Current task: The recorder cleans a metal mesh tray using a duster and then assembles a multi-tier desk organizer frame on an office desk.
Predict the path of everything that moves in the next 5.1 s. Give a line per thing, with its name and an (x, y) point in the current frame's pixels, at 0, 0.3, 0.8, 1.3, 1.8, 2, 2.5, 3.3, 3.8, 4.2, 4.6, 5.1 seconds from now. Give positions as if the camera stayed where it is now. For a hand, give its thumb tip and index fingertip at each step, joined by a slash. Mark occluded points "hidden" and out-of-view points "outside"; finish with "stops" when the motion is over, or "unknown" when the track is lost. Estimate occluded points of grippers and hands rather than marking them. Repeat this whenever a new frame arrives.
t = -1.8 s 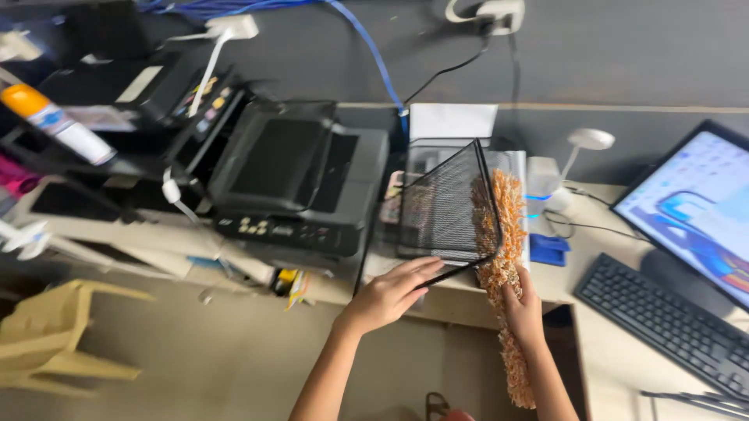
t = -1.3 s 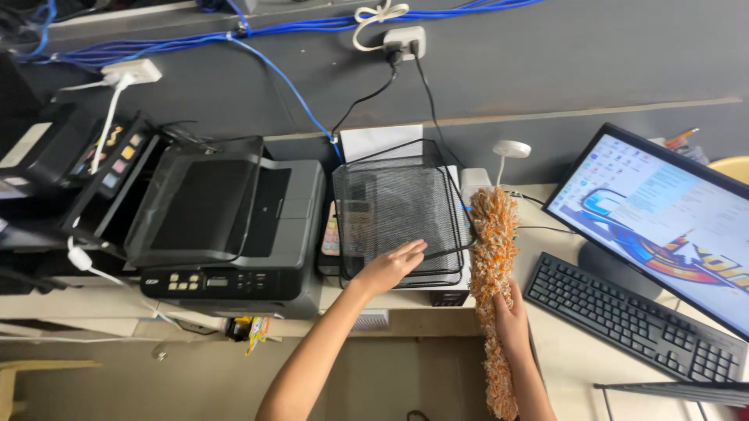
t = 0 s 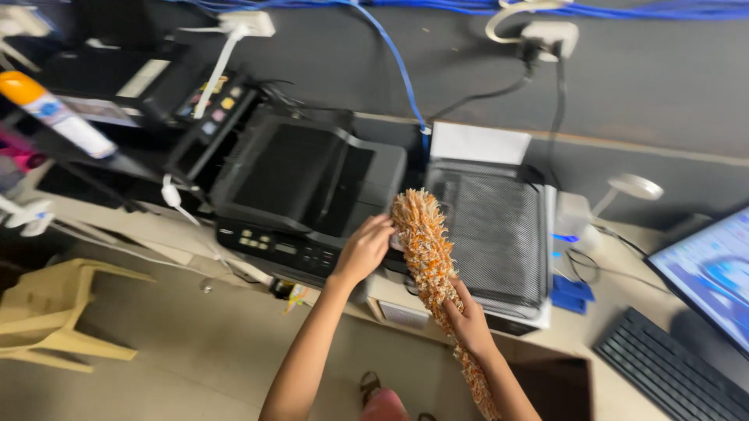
orange and white fluffy duster: (438, 281) (397, 259) (398, 244) (350, 268) (341, 284) (311, 373) (330, 326) (324, 373) (317, 387) (334, 351) outside (299, 410)
black metal mesh tray: (284, 164) (284, 164) (289, 163) (265, 251) (171, 402) (179, 393) outside (206, 420) outside outside (233, 363) (229, 389)
left hand: (387, 238)/(392, 230) (341, 228)/(322, 196) (302, 221)/(311, 195) (295, 298)/(297, 273) (256, 412)/(257, 384) outside/(240, 397) outside outside outside outside outside/(239, 418) outside
right hand: (445, 301)/(445, 279) (406, 274)/(406, 254) (404, 267)/(403, 242) (370, 306)/(361, 272) (358, 318)/(346, 289) (337, 410)/(316, 378) (329, 354)/(327, 321) (322, 369)/(321, 379) (323, 420)/(313, 397) (348, 390)/(338, 360) outside outside/(309, 417)

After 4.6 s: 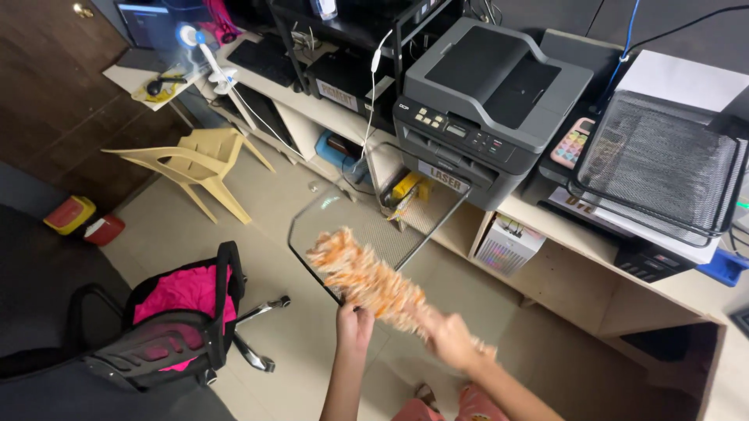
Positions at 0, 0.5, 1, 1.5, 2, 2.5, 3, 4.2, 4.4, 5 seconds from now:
orange and white fluffy duster: (398, 302) (417, 278) (506, 235) (486, 257) (471, 257) (440, 279) (442, 290) (480, 254) (430, 315) (498, 247)
black metal mesh tray: (377, 222) (383, 231) (384, 237) (394, 212) (362, 218) (344, 224) (356, 219) (372, 228) (370, 212) (399, 238)
left hand: (359, 297)/(353, 276) (354, 291)/(357, 270) (357, 302)/(357, 273) (311, 319)/(346, 256) (397, 270)/(377, 246) (384, 267)/(374, 251) (383, 273)/(385, 258) (370, 288)/(372, 265) (361, 280)/(362, 265) (366, 298)/(374, 274)
right hand: (432, 336)/(408, 303) (439, 312)/(427, 284) (492, 244)/(509, 222) (491, 254)/(484, 256) (458, 286)/(472, 261) (454, 317)/(448, 288) (464, 320)/(451, 289) (483, 284)/(485, 258) (465, 345)/(443, 314) (514, 239)/(503, 225)

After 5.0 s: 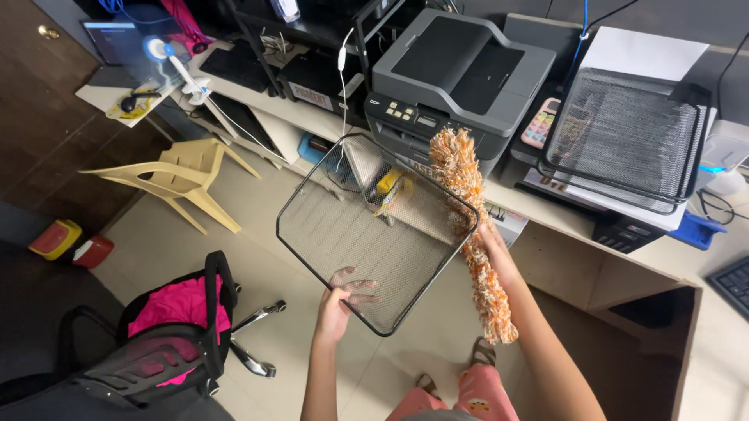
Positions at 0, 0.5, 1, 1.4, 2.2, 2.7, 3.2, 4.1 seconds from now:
orange and white fluffy duster: (472, 232) (465, 249) (461, 244) (435, 268) (438, 250) (415, 313) (402, 315) (472, 254)
black metal mesh tray: (374, 232) (363, 206) (346, 212) (340, 211) (365, 231) (366, 229) (377, 228) (376, 224)
left hand: (346, 293)/(354, 269) (343, 291)/(357, 266) (389, 274)/(378, 246) (371, 283)/(369, 262) (350, 296)/(357, 276) (344, 296)/(353, 278) (335, 291)/(351, 279) (303, 314)/(343, 269)
right hand: (485, 222)/(476, 210) (467, 244)/(462, 240) (446, 263)/(457, 245) (447, 298)/(446, 271) (460, 278)/(450, 257) (448, 334)/(424, 314) (431, 342)/(411, 319) (483, 236)/(468, 234)

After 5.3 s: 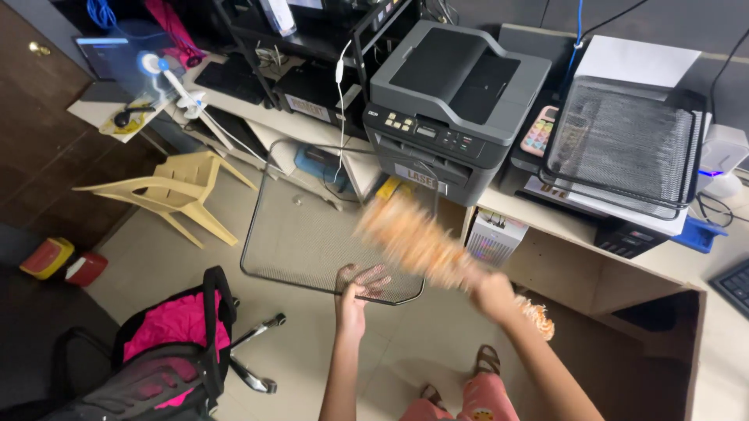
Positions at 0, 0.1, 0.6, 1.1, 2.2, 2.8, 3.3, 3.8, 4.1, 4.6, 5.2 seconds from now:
orange and white fluffy duster: (451, 264) (470, 231) (447, 261) (388, 265) (467, 229) (391, 284) (379, 219) (387, 224) (440, 222) (421, 227) (441, 224)
black metal mesh tray: (339, 222) (347, 222) (359, 206) (400, 190) (380, 185) (388, 183) (425, 189) (408, 216) (393, 228) (392, 235) (388, 238)
left hand: (359, 285)/(354, 262) (359, 289)/(357, 265) (334, 248)/(347, 233) (341, 249)/(356, 229) (327, 238)/(341, 231) (329, 234)/(338, 227) (363, 235)/(361, 225) (365, 243)/(366, 239) (353, 254)/(343, 239) (359, 258)/(355, 245) (357, 266)/(346, 249)
right hand: (477, 286)/(454, 264) (474, 259)/(478, 238) (447, 284)/(456, 254) (405, 291)/(398, 265) (447, 258)/(483, 228) (410, 316)/(403, 283) (386, 250)/(388, 223) (398, 249)/(398, 222) (438, 233)/(444, 219) (429, 248)/(426, 226) (445, 244)/(444, 221)

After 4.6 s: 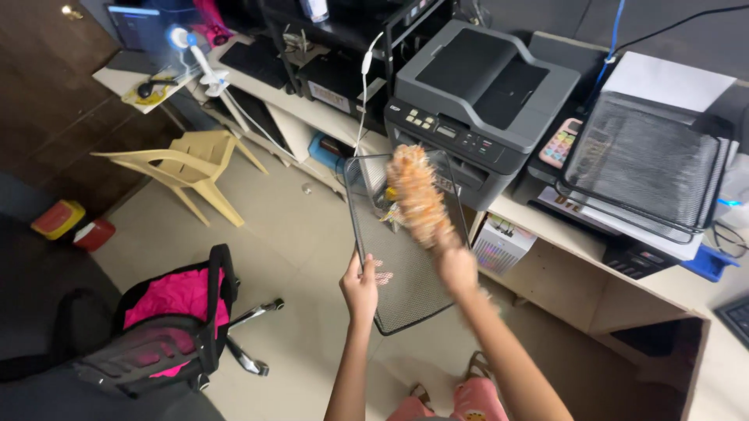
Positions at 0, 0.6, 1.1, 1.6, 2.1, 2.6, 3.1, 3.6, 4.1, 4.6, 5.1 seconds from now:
orange and white fluffy duster: (435, 232) (456, 231) (460, 226) (435, 280) (431, 229) (472, 245) (472, 226) (436, 262) (416, 292) (399, 291) (443, 230)
black metal mesh tray: (407, 237) (404, 241) (401, 234) (362, 205) (407, 232) (359, 210) (409, 239) (389, 240) (369, 220) (377, 222) (396, 245)
left hand: (372, 258)/(368, 245) (370, 266)/(360, 248) (363, 262)/(355, 246) (338, 244)/(327, 232) (366, 258)/(359, 243) (325, 252)/(319, 241) (341, 263)/(342, 248) (341, 219)/(368, 209) (368, 230)/(368, 213) (354, 236)/(363, 224) (362, 263)/(372, 249)
right hand: (442, 254)/(441, 232) (458, 252)/(459, 228) (460, 251)/(464, 230) (440, 306)/(440, 281) (439, 254)/(439, 226) (485, 272)/(480, 246) (466, 250)/(471, 216) (456, 294)/(450, 279) (426, 319)/(423, 287) (413, 322)/(401, 290) (437, 242)/(444, 217)

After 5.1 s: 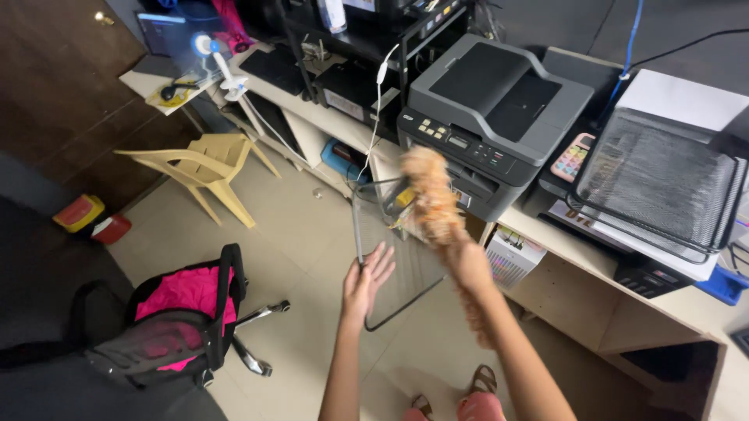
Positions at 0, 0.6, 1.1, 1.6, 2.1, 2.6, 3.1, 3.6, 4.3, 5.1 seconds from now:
orange and white fluffy duster: (448, 236) (480, 236) (481, 242) (446, 267) (405, 311) (437, 291) (510, 254) (638, 315) (720, 359) (570, 220)
black metal mesh tray: (400, 248) (399, 254) (388, 244) (392, 239) (390, 245) (401, 245) (469, 248) (716, 214) (666, 208) (670, 210)
left hand: (366, 264)/(377, 251) (348, 282)/(357, 275) (328, 287)/(337, 266) (327, 275)/(337, 254) (338, 265)/(345, 248) (336, 267)/(344, 248) (399, 282)/(408, 264) (606, 286)/(638, 260) (609, 260)/(625, 255) (567, 227)/(557, 203)
right hand: (441, 248)/(449, 223) (479, 248)/(482, 227) (475, 256)/(486, 236) (458, 298)/(456, 263) (426, 349)/(412, 316) (444, 309)/(437, 307) (512, 275)/(523, 250) (635, 322)/(659, 313) (722, 362)/(748, 360) (559, 244)/(593, 212)

